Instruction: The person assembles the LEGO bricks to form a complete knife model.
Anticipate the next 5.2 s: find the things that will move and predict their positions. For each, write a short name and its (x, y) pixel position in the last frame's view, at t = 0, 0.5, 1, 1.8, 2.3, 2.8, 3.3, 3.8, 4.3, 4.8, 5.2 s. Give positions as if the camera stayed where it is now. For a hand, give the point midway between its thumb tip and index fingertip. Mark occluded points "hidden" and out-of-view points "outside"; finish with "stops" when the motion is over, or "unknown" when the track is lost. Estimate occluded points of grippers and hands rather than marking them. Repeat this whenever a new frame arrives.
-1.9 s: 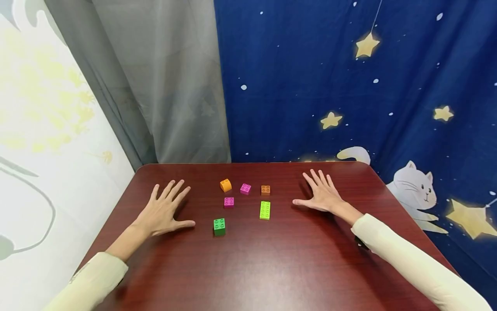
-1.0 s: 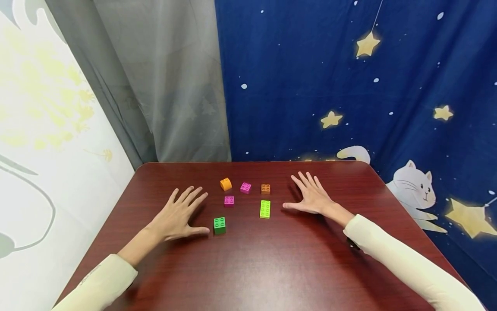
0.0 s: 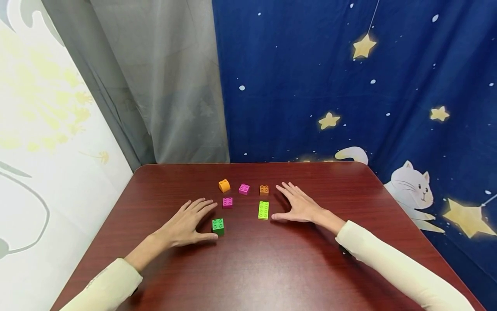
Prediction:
dark green square brick: (218, 227) (218, 227) (218, 227) (221, 223) (223, 219) (223, 218) (224, 218) (224, 218) stops
lime green long brick: (263, 210) (263, 210) (263, 210) (263, 211) (263, 212) (262, 210) (256, 206) (244, 202) (235, 206) (227, 212) (224, 213)
right hand: (271, 202) (265, 206) (260, 210) (256, 213) (256, 213) (253, 213) (247, 208) (236, 204) (227, 209) (218, 214) (215, 215)

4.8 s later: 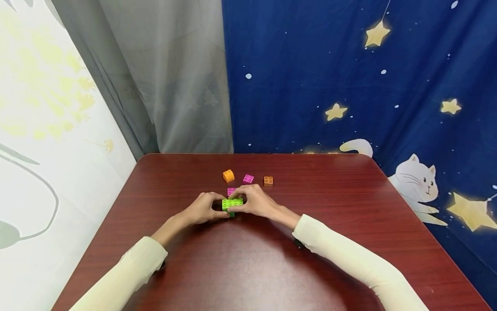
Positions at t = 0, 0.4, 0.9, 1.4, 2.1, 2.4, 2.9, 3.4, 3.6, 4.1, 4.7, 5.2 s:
pink square brick: (231, 192) (231, 192) (231, 192) (231, 192) (231, 192) (231, 192) (231, 192) (234, 194) (236, 192) (241, 187) (237, 195) (235, 196)
right hand: (224, 206) (221, 207) (220, 207) (221, 207) (232, 193) (233, 193) (228, 194) (229, 195) (231, 194) (235, 189) (231, 195) (229, 198)

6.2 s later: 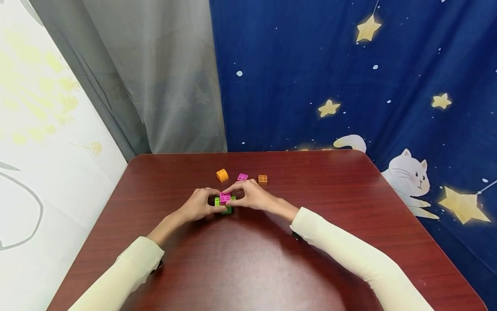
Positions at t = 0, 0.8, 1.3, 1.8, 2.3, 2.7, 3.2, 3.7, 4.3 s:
right hand: (220, 200) (224, 199) (224, 200) (232, 194) (244, 182) (255, 176) (258, 176) (253, 183) (251, 185)

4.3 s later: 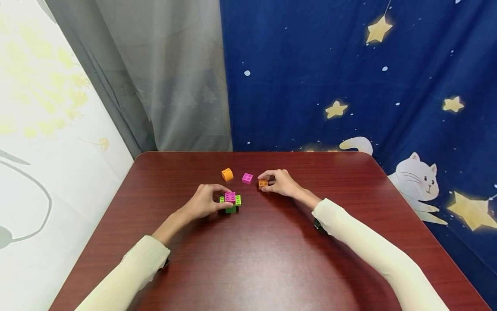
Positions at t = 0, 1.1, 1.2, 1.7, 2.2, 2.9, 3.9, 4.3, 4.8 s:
brownish orange square brick: (263, 184) (250, 186) (248, 186) (240, 189) (233, 193) (230, 195) stops
right hand: (256, 185) (241, 187) (240, 187) (231, 191) (224, 195) (222, 196) (223, 192) (223, 194) (243, 180)

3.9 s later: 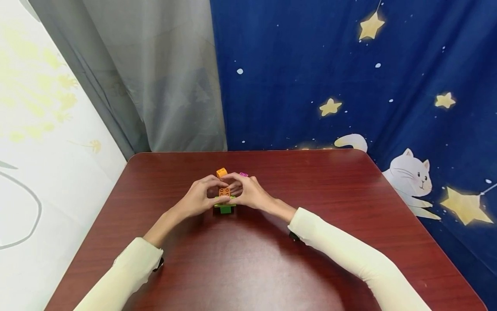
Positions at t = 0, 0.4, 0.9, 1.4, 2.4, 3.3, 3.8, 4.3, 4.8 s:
pink square brick: (244, 175) (244, 175) (244, 175) (244, 175) (241, 177) (245, 186) (244, 185) (240, 185) (234, 183)
right hand: (217, 192) (218, 194) (238, 180) (241, 176) (235, 178) (238, 188) (236, 186) (231, 186) (225, 185)

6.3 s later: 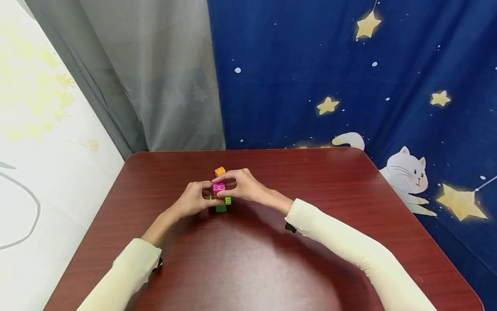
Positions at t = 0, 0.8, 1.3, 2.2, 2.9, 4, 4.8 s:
left hand: (217, 199) (215, 198) (209, 189) (209, 193) (216, 192) stops
right hand: (210, 189) (208, 191) (210, 189) (210, 192) (212, 191) (226, 175) (219, 172)

